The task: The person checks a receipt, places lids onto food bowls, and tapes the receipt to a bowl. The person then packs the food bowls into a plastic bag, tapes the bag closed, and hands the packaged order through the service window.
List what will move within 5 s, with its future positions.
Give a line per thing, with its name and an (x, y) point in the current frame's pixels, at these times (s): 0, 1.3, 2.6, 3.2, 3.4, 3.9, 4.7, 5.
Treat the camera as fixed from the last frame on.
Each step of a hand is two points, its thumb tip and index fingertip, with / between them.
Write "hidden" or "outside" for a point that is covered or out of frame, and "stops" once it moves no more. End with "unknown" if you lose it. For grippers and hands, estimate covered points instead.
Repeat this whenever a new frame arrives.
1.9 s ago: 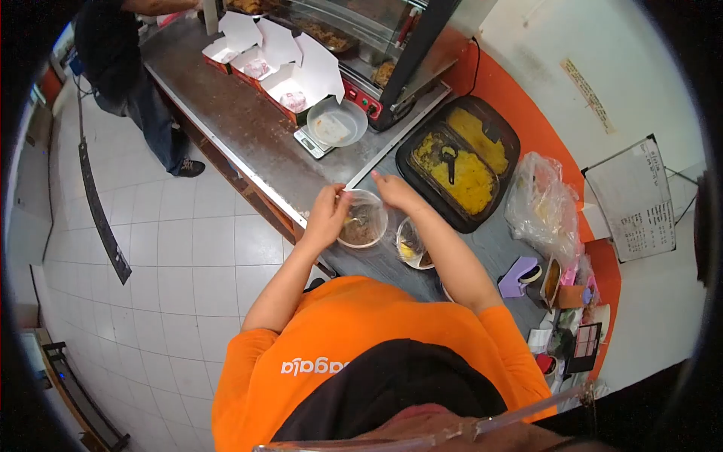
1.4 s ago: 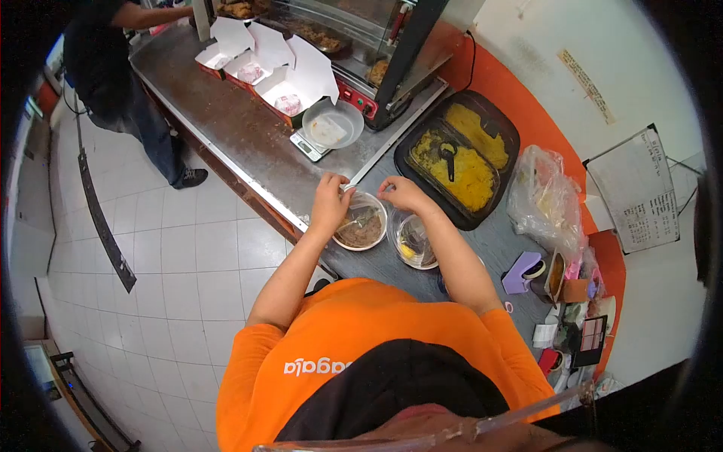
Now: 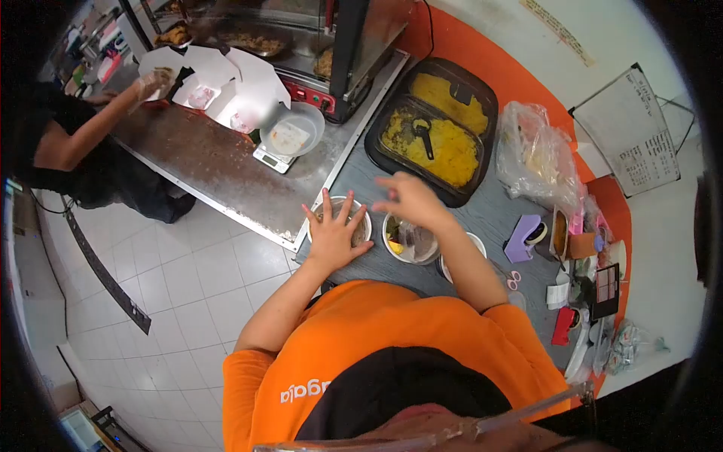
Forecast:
clear round plastic lid: (410, 234) (414, 227) (402, 220) (412, 231) stops
white strip of receipt labels: (558, 296) (558, 296) (558, 296) (558, 296) (558, 296) (576, 299) (511, 342) (486, 341)
left hand: (371, 244)/(365, 209) (416, 241)/(407, 209) (426, 255)/(423, 210) (460, 269)/(466, 244) (482, 297)/(493, 281) (547, 331)/(551, 318) (512, 333)/(512, 323) (484, 347)/(485, 329)
right hand: (381, 217)/(379, 184) (428, 218)/(433, 211) (406, 216)/(418, 196) (530, 311)/(533, 309) (545, 312)/(547, 312) (571, 315)/(581, 301) (516, 357)/(529, 322) (495, 357)/(512, 318)

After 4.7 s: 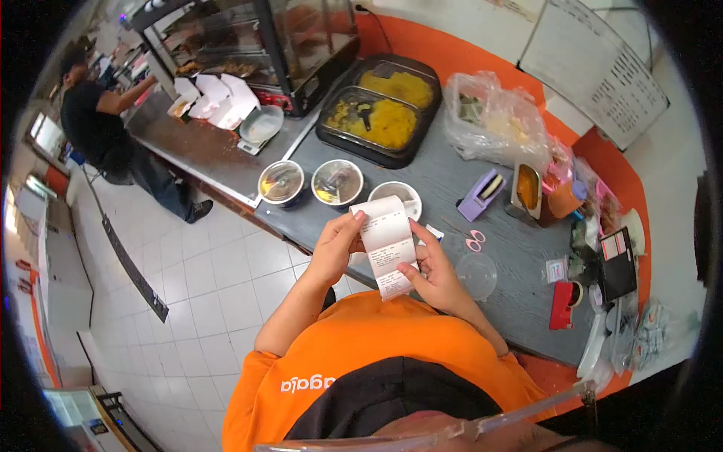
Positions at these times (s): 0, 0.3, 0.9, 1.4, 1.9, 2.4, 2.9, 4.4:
white strip of receipt labels: (387, 245) (347, 234) (320, 242) (335, 236) (323, 240) (325, 241) (330, 239) (310, 239)
small white receipt sticker: hidden hidden hidden hidden (379, 214) (390, 200) stops
white printed receipt sticker: hidden hidden hidden hidden hidden hidden (334, 242) (391, 215)
left hand: (358, 214)/(379, 218) (331, 231)/(341, 219) (324, 237)/(331, 234) (330, 229)/(336, 226) (306, 219)/(321, 217) (305, 217)/(323, 214) (322, 222)/(331, 223) (289, 215)/(307, 210)
right hand: (402, 269)/(408, 223) (361, 256)/(369, 207) (341, 248)/(339, 236) (351, 244)/(351, 238) (384, 203)/(388, 199) (366, 219)/(368, 200) (341, 239)/(340, 223) (410, 219)/(429, 202)

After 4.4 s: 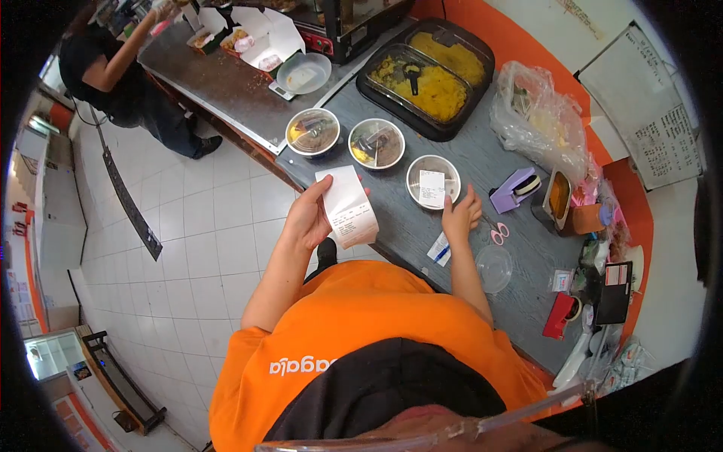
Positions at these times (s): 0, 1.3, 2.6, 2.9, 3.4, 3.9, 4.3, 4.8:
white strip of receipt labels: (348, 207) (309, 194) (246, 221) (264, 176) (294, 159) (302, 158) (305, 176) (310, 167)
white printed receipt sticker: hidden (316, 177) (313, 133) stops
left hand: (330, 177)/(350, 174) (297, 198)/(293, 178) (234, 213)/(223, 205) (246, 184)/(234, 175) (289, 184)/(272, 162) (298, 196)/(271, 165) (280, 168)/(265, 143) (286, 161)/(272, 141)
right hand: (446, 199)/(469, 187) (323, 182)/(322, 170) (300, 152)/(302, 138) (270, 181)/(271, 150) (300, 187)/(298, 170) (307, 183)/(309, 153) (311, 195)/(314, 158) (321, 184)/(327, 153)

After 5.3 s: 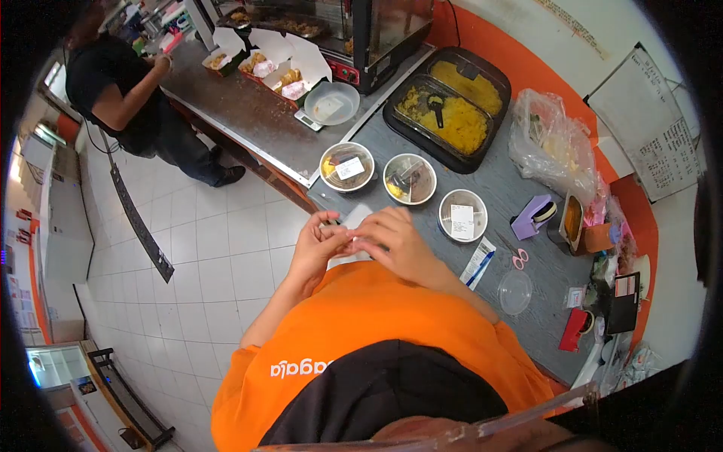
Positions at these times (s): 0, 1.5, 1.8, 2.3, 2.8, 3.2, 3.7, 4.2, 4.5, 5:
white strip of receipt labels: (354, 226) (344, 235) (336, 235) (328, 231) (334, 247) (340, 238) (343, 246) (337, 245) (337, 240) (339, 234)
left hand: (347, 233)/(338, 217) (343, 243)/(344, 232) (342, 250)/(336, 235) (337, 247)/(326, 229) (332, 236)/(321, 222) (338, 248)/(328, 226) (340, 244)/(327, 221) (335, 235)/(319, 216) (335, 233)/(319, 213) (341, 231)/(322, 210)
right hand: (366, 245)/(360, 234) (355, 252)/(352, 245) (352, 257)/(352, 252) (350, 253)/(351, 248) (351, 250)/(351, 243) (358, 235)/(359, 229) (356, 234)/(356, 228) (357, 234)/(351, 224) (356, 233)/(352, 226) (357, 225)/(356, 216)

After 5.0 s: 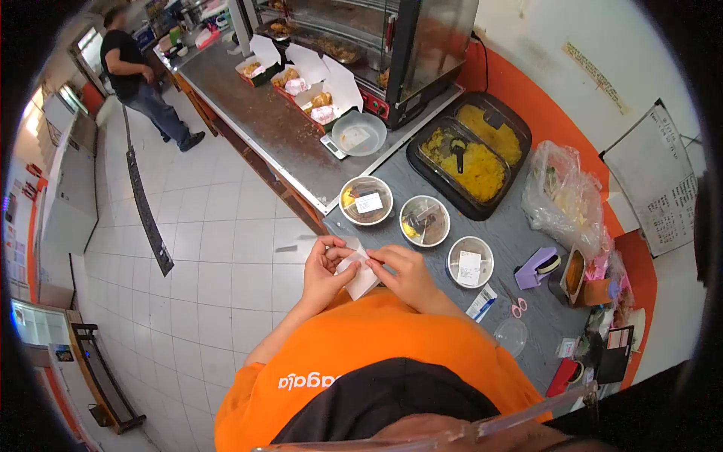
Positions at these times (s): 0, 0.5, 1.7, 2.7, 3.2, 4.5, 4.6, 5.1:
white strip of receipt labels: (357, 271) (365, 264) (441, 313) outside outside hidden hidden hidden
white printed receipt sticker: (364, 267) (394, 238) (430, 223) stops
left hand: (357, 266)/(342, 243) (362, 265)/(349, 244) (434, 301)/(445, 286) (501, 442)/(503, 440) (509, 442)/(513, 440) (485, 428)/(484, 425) (483, 427)/(483, 424) (491, 423)/(490, 419)
right hand: (374, 264)/(374, 255) (406, 233)/(402, 234) (425, 315)/(429, 310) outside outside (568, 436)/(564, 439) (567, 439)/(563, 442) (574, 442)/(570, 442)

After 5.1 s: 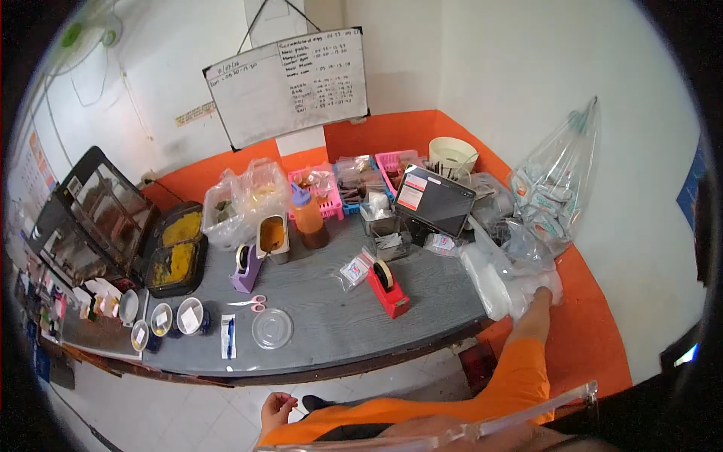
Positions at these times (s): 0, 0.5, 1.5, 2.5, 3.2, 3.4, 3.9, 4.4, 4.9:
clear round plastic lid: (272, 329) (272, 329) (272, 329) (272, 325) (282, 322) (299, 303) hidden hidden hidden
clear plastic bag: (539, 284) (551, 275) (268, 312) (346, 270) (398, 287) (423, 304) (440, 313) (381, 297) (272, 310)
left hand: (294, 400)/(289, 398) (282, 365)/(278, 362) (229, 309)/(233, 301) (288, 344)/(274, 330) (285, 335)/(258, 314) (298, 313)/(279, 291) (480, 221)/(473, 212) (375, 302)/(372, 302) (209, 326)/(217, 334)
right hand: (542, 275)/(540, 280) (575, 249)/(574, 249) (315, 332)/(324, 331) (362, 276)/(358, 273) (413, 314)/(408, 315) (441, 332)/(435, 333) (454, 342)/(451, 342) (383, 298)/(376, 308) (331, 274)/(349, 274)

